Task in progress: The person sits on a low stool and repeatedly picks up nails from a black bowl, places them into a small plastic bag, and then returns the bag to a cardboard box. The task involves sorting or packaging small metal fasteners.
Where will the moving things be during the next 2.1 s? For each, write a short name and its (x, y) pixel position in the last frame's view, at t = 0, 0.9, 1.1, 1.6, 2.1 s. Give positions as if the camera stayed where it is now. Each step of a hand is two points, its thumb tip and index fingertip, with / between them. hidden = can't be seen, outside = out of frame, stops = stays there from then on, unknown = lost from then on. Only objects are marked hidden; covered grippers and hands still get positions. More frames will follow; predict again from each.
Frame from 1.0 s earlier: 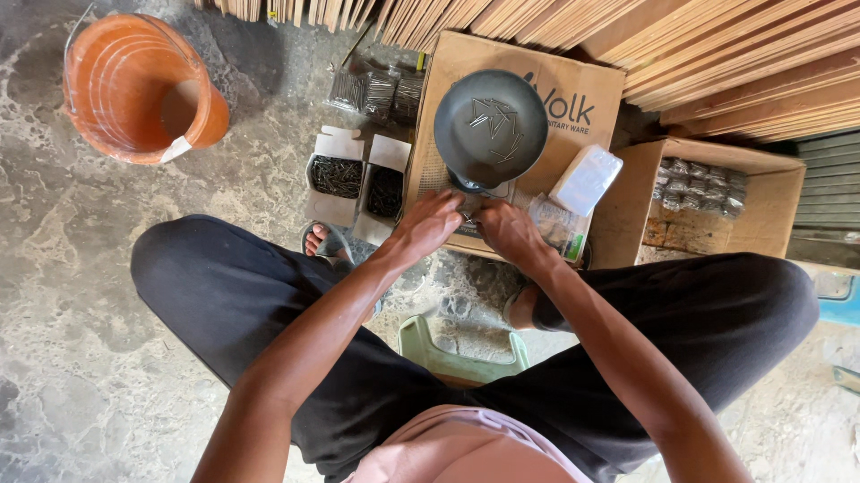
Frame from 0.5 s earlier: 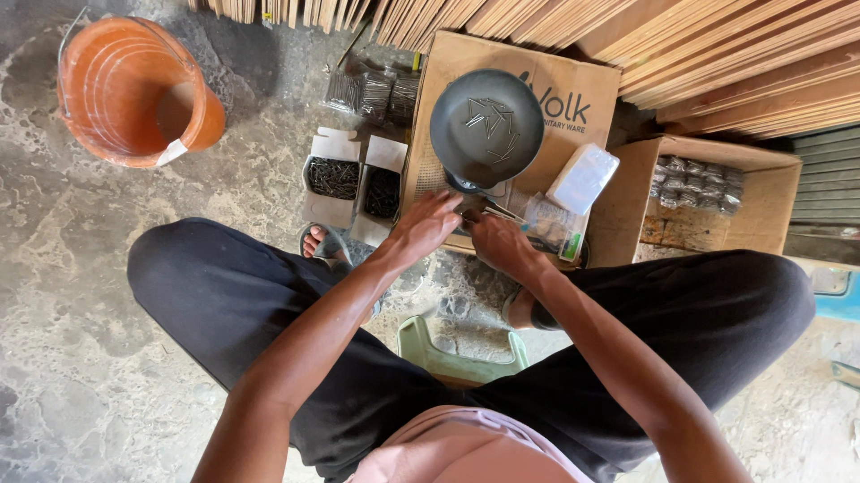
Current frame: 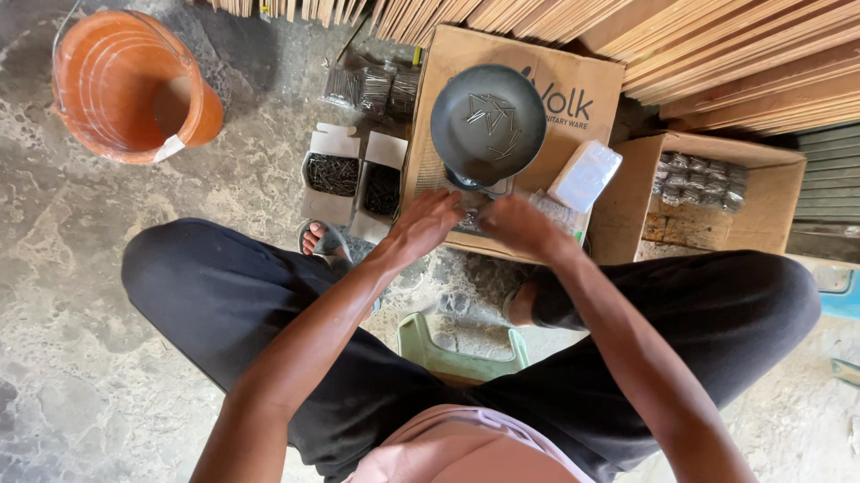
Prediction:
pinch of metal nails: hidden (495, 129) (496, 127) (493, 189) hidden
right hand: (475, 229)/(477, 231) (497, 159)/(502, 139) (502, 150)/(501, 130) (498, 194)/(490, 189) (474, 225)/(477, 223)

